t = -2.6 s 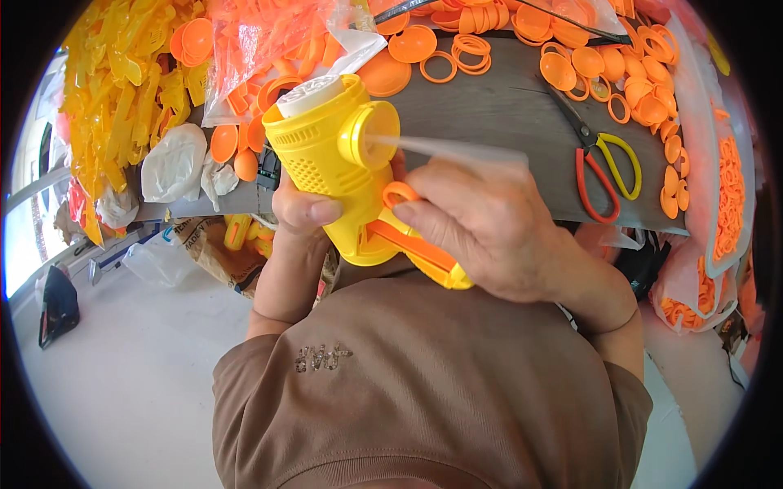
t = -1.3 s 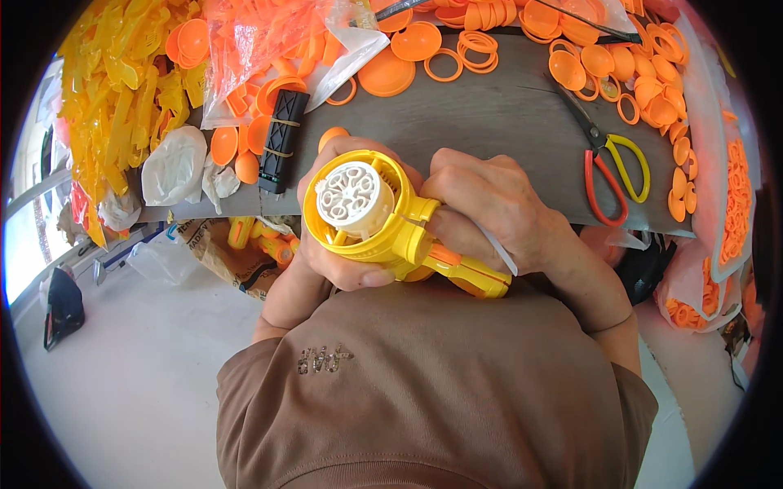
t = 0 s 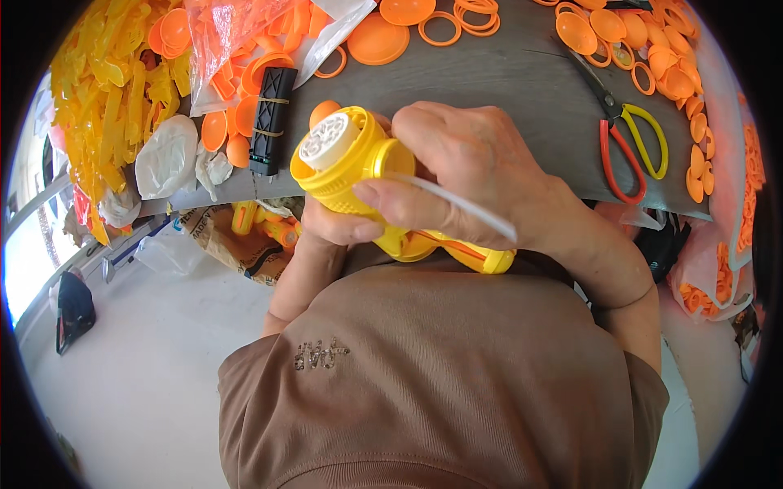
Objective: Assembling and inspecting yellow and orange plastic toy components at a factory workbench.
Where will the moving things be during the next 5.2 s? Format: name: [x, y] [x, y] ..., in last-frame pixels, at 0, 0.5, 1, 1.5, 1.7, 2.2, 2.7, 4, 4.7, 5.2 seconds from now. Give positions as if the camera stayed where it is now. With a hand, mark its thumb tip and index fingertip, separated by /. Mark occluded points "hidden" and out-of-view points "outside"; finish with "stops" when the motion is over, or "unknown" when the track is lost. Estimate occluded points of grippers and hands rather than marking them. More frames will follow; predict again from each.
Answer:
yellow toy bubble gun: [367, 183] [312, 179] [297, 183] [315, 165] [315, 151] [331, 140] [345, 151] [346, 92] [339, 117] [349, 181]
small orange end cap: hidden hidden hidden hidden hidden hidden hidden [543, 92] [523, 117] [509, 215]
left hand: [365, 238]/[374, 118] [282, 246]/[275, 100] [279, 288]/[237, 108] [297, 270]/[254, 90] [282, 240]/[271, 61] [296, 183]/[348, 47] [304, 209]/[324, 75] [308, 90]/[320, 30] [307, 121]/[333, 42] [320, 208]/[357, 104]
right hand: [374, 202]/[426, 159] [487, 321]/[463, 151] [435, 291]/[443, 176] [465, 327]/[466, 162] [466, 313]/[467, 149] [475, 305]/[475, 132] [469, 231]/[464, 106] [557, 112]/[540, 74] [506, 167]/[496, 74] [517, 247]/[481, 190]

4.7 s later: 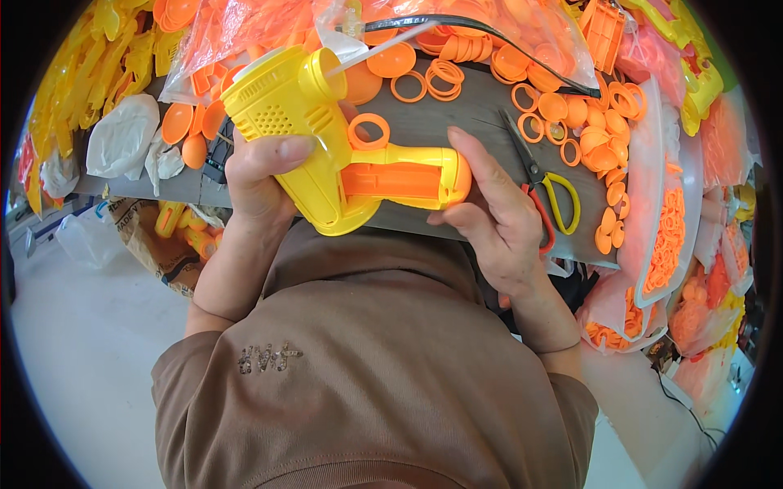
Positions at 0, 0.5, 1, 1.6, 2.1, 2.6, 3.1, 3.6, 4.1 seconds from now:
yellow toy bubble gun: [312, 147] [306, 206] [306, 204] [301, 187] [319, 177] [357, 175] [375, 186] [368, 210] [375, 252]
small orange end cap: [462, 178] [437, 254] [434, 254] [418, 203] [438, 211] [460, 231] hidden hidden hidden
small orange ring: hidden hidden hidden [448, 79] [458, 72] [508, 155] [439, 157] [430, 205] [432, 265]
left hand: [289, 145]/[324, 76] [277, 225]/[324, 138] [280, 219]/[330, 139] [293, 194]/[295, 120] [318, 189]/[328, 108] [366, 196]/[386, 127] [395, 214]/[404, 143] [388, 253]/[374, 175] [387, 299]/[407, 210]
right hand: [442, 216]/[449, 139] [442, 280]/[413, 231] [438, 262]/[414, 232] [452, 108]/[455, 88] [466, 86]/[472, 77] [523, 173]/[513, 113] [430, 191]/[442, 135] [423, 222]/[446, 174] [429, 277]/[445, 264]

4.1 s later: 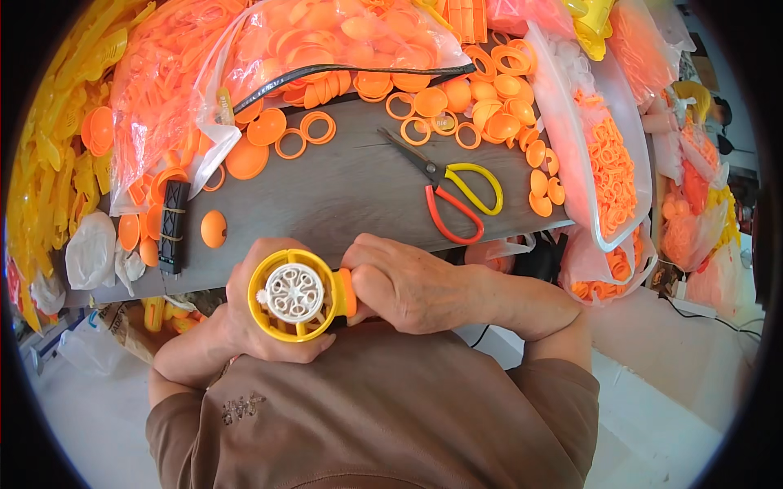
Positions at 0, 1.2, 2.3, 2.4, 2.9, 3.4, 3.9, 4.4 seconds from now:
yellow toy bubble gun: [297, 297] [295, 255] [302, 274] [311, 274] [317, 283] [320, 291] [319, 291] [345, 263]
small orange ring: [347, 293] [332, 218] [344, 254] [354, 256] [365, 272] [356, 276] hidden hidden
wide orange nozzle ring: hidden [496, 52] [344, 154] [325, 178] [309, 241] [321, 247] [320, 257] [382, 209]
left hand: [326, 333]/[308, 255] [311, 278]/[305, 204] [325, 307]/[312, 226] [335, 304]/[322, 225] [341, 308]/[344, 230] [342, 312]/[324, 219] [343, 316]/[320, 228] [349, 319]/[336, 221]
right hand: [353, 304]/[356, 289] [524, 39]/[504, 32] [353, 191]/[325, 133] [339, 213]/[303, 148] [320, 270]/[289, 216] [340, 298]/[312, 235] [339, 294]/[332, 252] [358, 261]/[344, 192]

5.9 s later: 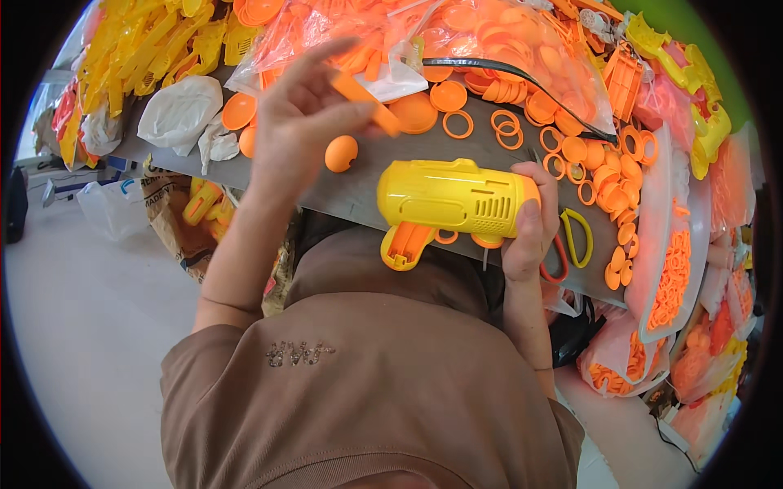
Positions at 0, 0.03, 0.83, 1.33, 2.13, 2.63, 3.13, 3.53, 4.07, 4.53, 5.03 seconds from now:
yellow toy bubble gun: [453, 202] [450, 202] [435, 213] [447, 208] [469, 171] [458, 191] [426, 245] [413, 282] [408, 289] [441, 244] [430, 243]
small orange end cap: hidden hidden hidden hidden [395, 229] [369, 255] hidden hidden hidden [359, 285] [351, 284]
small orange ring: [487, 241] [485, 241] [474, 249] [474, 241] [497, 215] [480, 238] [458, 285] hidden hidden hidden hidden
wide orange nozzle ring: [529, 202] [525, 202] [502, 202] [503, 192] [543, 182] [535, 200] [514, 244] [490, 298] [486, 311] [519, 238] [509, 235]
orange top rail piece: [365, 104] [382, 112] [420, 176] [434, 178] [486, 136] [464, 150] [428, 213] [423, 263] [419, 270] [461, 215] [447, 217]
large orange dome cap: [239, 110] [239, 110] [239, 110] [239, 110] [238, 99] [369, 178] [356, 241] [352, 279] [349, 283] [396, 236] [381, 239]
small orange dome cap: [248, 142] [248, 142] [248, 142] [248, 142] [248, 190] hidden hidden hidden hidden hidden hidden
left hand: [370, 103]/[365, 61] [380, 113]/[378, 74] [406, 183]/[430, 161] [431, 243]/[432, 158] [227, 114]/[229, 107] [354, 141]/[381, 145] [359, 178]/[413, 179] [390, 205]/[425, 242] [379, 213]/[427, 244] [305, 222]/[308, 213] [320, 208]/[325, 195]
right hand: [530, 200]/[518, 168] [526, 202]/[516, 168] [495, 199]/[495, 169] [509, 192]/[489, 162] [555, 174]/[531, 155] [541, 196]/[521, 166] [513, 259]/[506, 211] [469, 322]/[482, 255] [489, 342]/[486, 274] [499, 252]/[494, 207] [485, 255]/[484, 206]

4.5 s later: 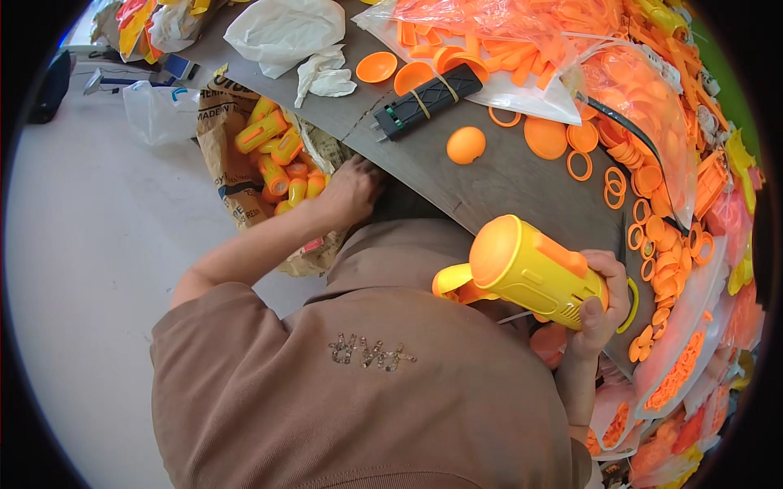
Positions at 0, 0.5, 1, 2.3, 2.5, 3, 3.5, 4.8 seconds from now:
yellow toy bubble gun: [532, 275] [525, 271] [546, 252] [537, 221] [555, 204] [557, 208] [561, 207] [549, 209]
small orange ring: hidden hidden hidden [543, 270] [563, 250] [568, 255] [574, 254] hidden
wide orange nozzle ring: [602, 297] [597, 291] hidden [581, 261] [598, 238] [607, 243] [611, 243] hidden
orange top rail piece: [560, 256] [549, 252] [570, 222] [551, 193] [564, 173] [567, 177] [571, 176] [571, 184]
large orange dome cap: [493, 251] [480, 250] [511, 222] hidden hidden [520, 177] [524, 176] hidden
left hand: [375, 191]/[379, 183] [385, 179]/[394, 168] [388, 210]/[392, 199] [519, 226]/[557, 185] [536, 206]/[564, 167] [539, 219]/[562, 160] [546, 217]/[571, 156] [536, 207]/[555, 178]
right hand: [588, 306]/[586, 258] [576, 305]/[580, 254] [601, 271]/[585, 235] [627, 239]/[624, 240] [697, 196]/[698, 193] [677, 117]/[680, 120] [703, 141]/[704, 152] [577, 250]/[581, 210]

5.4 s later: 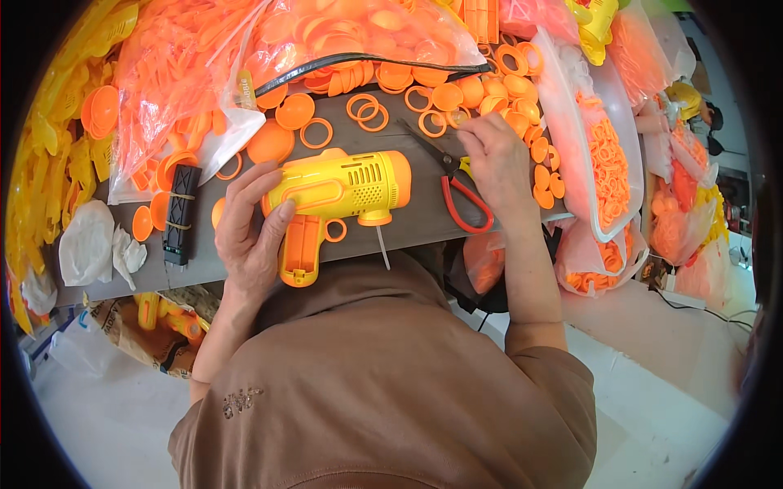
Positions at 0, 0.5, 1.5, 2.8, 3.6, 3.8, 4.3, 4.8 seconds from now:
gold Bubble sticker: [458, 119] [458, 119] [433, 149] hidden [421, 146] [428, 153] [384, 172] [343, 214]
thin orange ring: [458, 117] [455, 113] [467, 141] [477, 135] hidden hidden hidden hidden
right hand: [456, 140]/[457, 127] [462, 129]/[464, 108] [470, 133]/[474, 128] [417, 142]/[421, 130] [420, 138]/[421, 125] [426, 135]/[426, 125] [418, 147]/[414, 131] [379, 187]/[375, 161]

